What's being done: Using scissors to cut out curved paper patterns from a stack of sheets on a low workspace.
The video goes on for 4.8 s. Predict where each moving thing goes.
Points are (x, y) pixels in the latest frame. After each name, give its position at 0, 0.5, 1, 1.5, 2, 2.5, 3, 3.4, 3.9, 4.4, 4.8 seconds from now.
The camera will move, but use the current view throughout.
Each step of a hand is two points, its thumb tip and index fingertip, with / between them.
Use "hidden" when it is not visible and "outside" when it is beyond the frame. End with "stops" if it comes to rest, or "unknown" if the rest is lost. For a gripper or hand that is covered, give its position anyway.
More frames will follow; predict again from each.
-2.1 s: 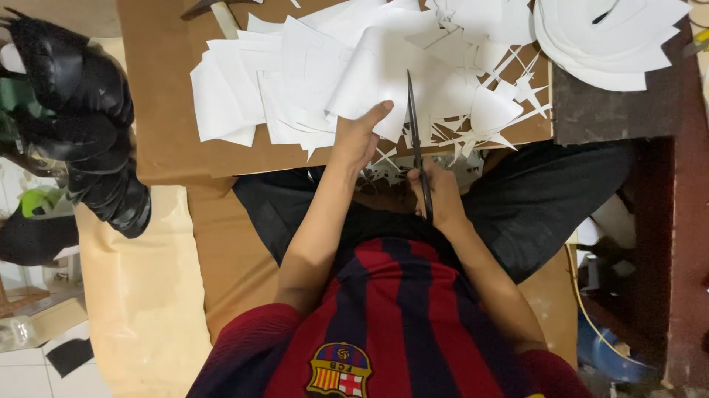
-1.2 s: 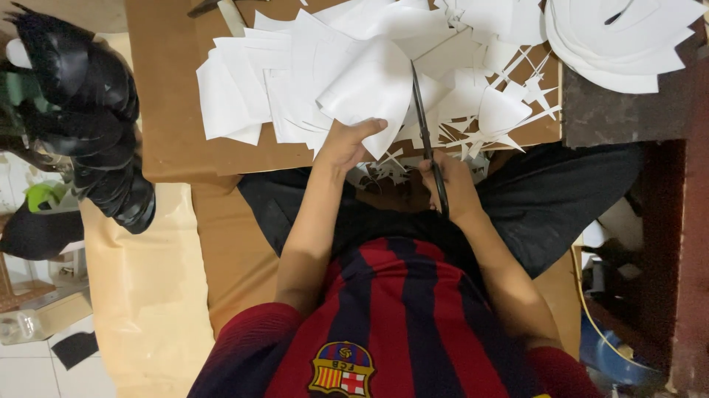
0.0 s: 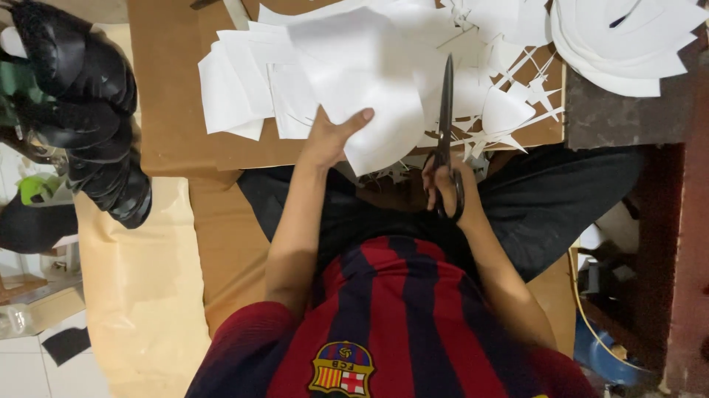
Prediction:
large black scissors: (445, 144) (435, 165) (432, 176) (432, 187) (431, 181) (429, 189) (426, 186) (426, 186) (421, 171) (424, 156) (438, 138)
white sheet with traced curved pattern: (366, 94) (374, 105) (371, 111) (370, 112) (383, 125) (386, 121) (385, 129) (383, 136) (380, 145) (375, 126) (347, 56)
white sheet offcut: hidden hidden hidden hidden hidden hidden hidden hidden (441, 101) (461, 70) (464, 51)
left hand: (368, 122)/(348, 92) (370, 131)/(367, 93) (363, 135)/(365, 97) (372, 111)/(341, 24) (387, 133)/(386, 58) (383, 120)/(381, 49) (390, 139)/(399, 72) (388, 128)/(399, 69) (395, 138)/(414, 81) (392, 115)/(413, 62) (301, 33)/(299, 22)
right hand: (442, 164)/(425, 171) (428, 198)/(419, 181) (437, 214)/(425, 201) (426, 218)/(436, 223) (434, 219)/(430, 217) (429, 222)/(437, 230) (426, 218)/(431, 225) (425, 214)/(432, 225) (422, 200)/(425, 206) (420, 180)/(431, 186) (432, 160)/(440, 178)

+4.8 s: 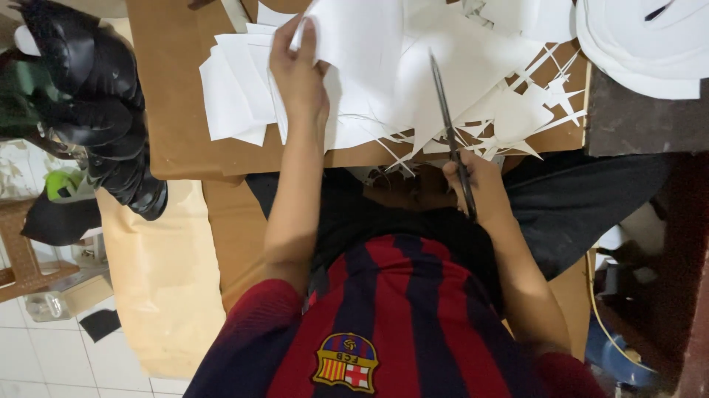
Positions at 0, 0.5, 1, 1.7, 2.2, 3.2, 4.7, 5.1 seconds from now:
large black scissors: (452, 138) (485, 102) (446, 163) (444, 179) (449, 180) (451, 184) (468, 172) (464, 169)
white sheet with traced curved pattern: (357, 50) (397, 75) (362, 50) (379, 66) (382, 70) (397, 79) (423, 96) (420, 97)
left hand: (308, 27)/(306, 15) (424, 127)/(409, 107) (402, 89)/(382, 66) (416, 135)/(397, 96) (422, 140)/(403, 92) (429, 149)/(400, 96) (424, 147)/(409, 105) (422, 146)/(411, 107)
right hand: (443, 163)/(453, 180) (438, 125)/(453, 127) (434, 193)/(430, 182) (436, 222)/(424, 189) (434, 226)/(432, 203) (441, 211)/(429, 207) (436, 199)/(438, 195) (446, 214)/(439, 196)

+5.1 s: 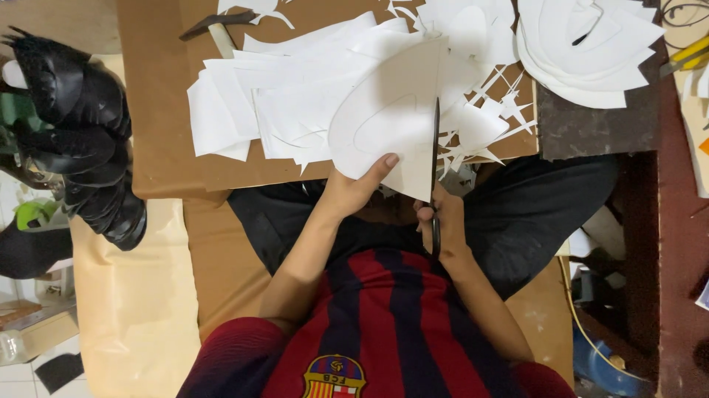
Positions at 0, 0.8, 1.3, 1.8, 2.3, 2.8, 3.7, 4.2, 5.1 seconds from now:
large black scissors: (434, 177) (438, 168) (435, 166) (439, 164) (468, 143) (433, 177) (414, 205) (416, 204) (417, 212)
white sheet with traced curved pattern: (390, 116) (396, 141) (394, 138) (400, 149) (403, 179) (385, 91) (412, 94) (412, 94) (406, 121)
left hand: (395, 158)/(383, 126) (399, 175)/(392, 146) (398, 173)/(388, 145) (403, 183)/(391, 152) (371, 191)/(380, 174) (371, 133)/(364, 103) (400, 152)/(392, 115) (402, 151)/(395, 115) (369, 158)/(388, 93)
right hand: (421, 216)/(415, 204) (434, 206)/(414, 171) (422, 204)/(422, 209) (427, 198)/(424, 200) (424, 160)/(438, 181) (442, 190)/(413, 196) (403, 245)/(407, 230) (411, 244)/(406, 228) (427, 249)/(421, 249)

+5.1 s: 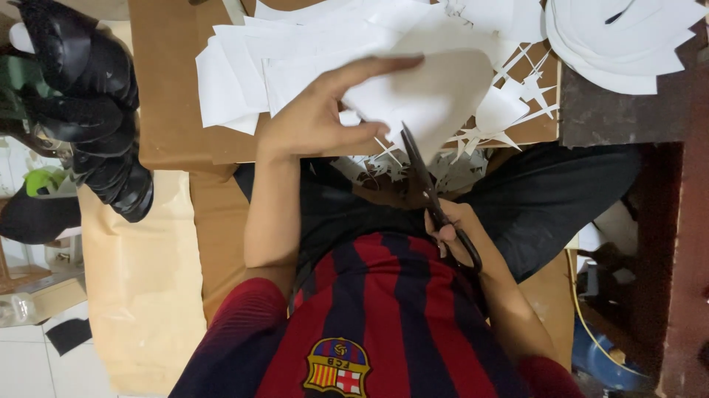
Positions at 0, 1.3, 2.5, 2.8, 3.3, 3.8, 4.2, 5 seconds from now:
large black scissors: (430, 195) (429, 186) (426, 187) (431, 180) (432, 179) (433, 190) stops
white sheet with traced curved pattern: (427, 94) (454, 113) (440, 108) (447, 117) (441, 112) (423, 106) (430, 111) (427, 106)
left hand: (385, 134)/(410, 63) (410, 126)/(409, 91) (409, 123)/(404, 84) (421, 150)/(425, 102) (408, 129)/(403, 102) (393, 153)/(386, 69) (400, 147)/(414, 102) (410, 151)/(414, 90)
right hand: (439, 232)/(432, 232) (428, 229)/(413, 211) (423, 227)/(416, 217) (446, 219)/(403, 194) (445, 217)/(412, 202) (454, 225)/(424, 221) (456, 231)/(427, 229) (432, 230)/(420, 223)

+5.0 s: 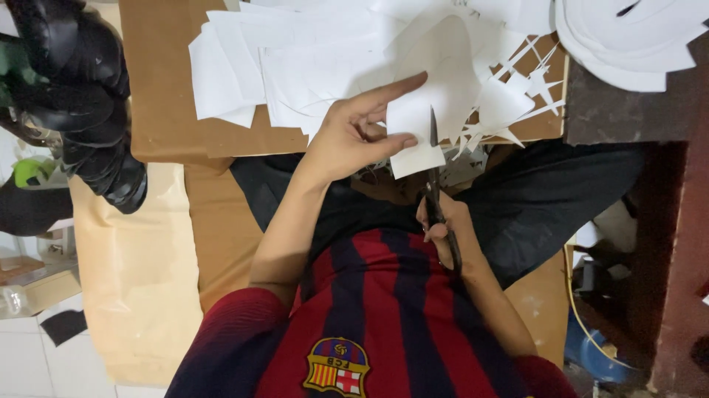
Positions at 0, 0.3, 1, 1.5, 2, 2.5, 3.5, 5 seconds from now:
white sheet with traced curved pattern: (432, 99) (443, 98) (440, 113) (442, 121) (429, 124) (431, 132) (431, 139) (449, 109)
left hand: (412, 146)/(419, 83) (418, 148)/(422, 85) (415, 144)/(426, 83) (421, 152)/(428, 93) (412, 131)/(411, 79) (421, 138)/(423, 90) (415, 138)/(423, 88) (408, 143)/(410, 94)
right hand: (433, 228)/(419, 219) (426, 237)/(422, 224) (416, 237)/(423, 222) (426, 228)/(416, 221) (431, 235)/(416, 231) (436, 236)/(416, 228) (443, 237)/(413, 200) (450, 232)/(426, 224)

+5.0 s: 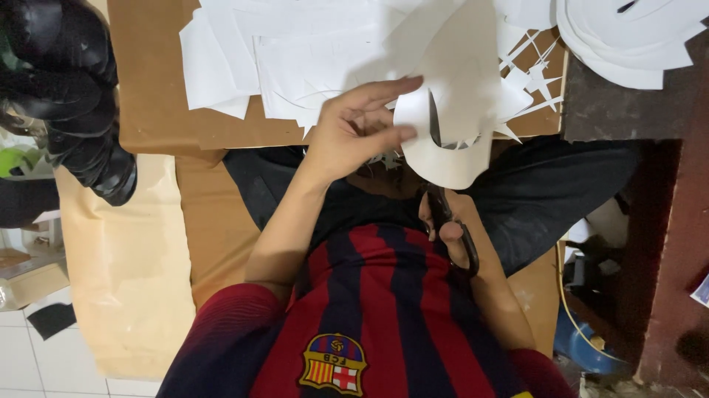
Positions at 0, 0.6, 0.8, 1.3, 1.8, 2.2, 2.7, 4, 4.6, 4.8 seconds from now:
white sheet with traced curved pattern: (452, 105) (443, 103) (446, 99) (440, 92) (446, 98) (447, 95) (439, 104) (431, 125) (423, 123) (416, 124)
left hand: (409, 139)/(413, 89) (406, 139)/(417, 83) (409, 137)/(416, 77) (402, 121)/(398, 89) (416, 135)/(413, 75) (419, 137)/(410, 75) (409, 127)/(407, 76) (410, 139)/(415, 85) (414, 139)/(411, 82) (412, 145)/(396, 57)
right hand: (451, 230)/(425, 221) (465, 230)/(416, 212) (468, 228)/(429, 221) (463, 228)/(432, 227) (470, 229)/(414, 195) (457, 229)/(422, 218) (460, 229)/(417, 221) (460, 227)/(416, 172) (443, 228)/(423, 217) (439, 229)/(426, 226)

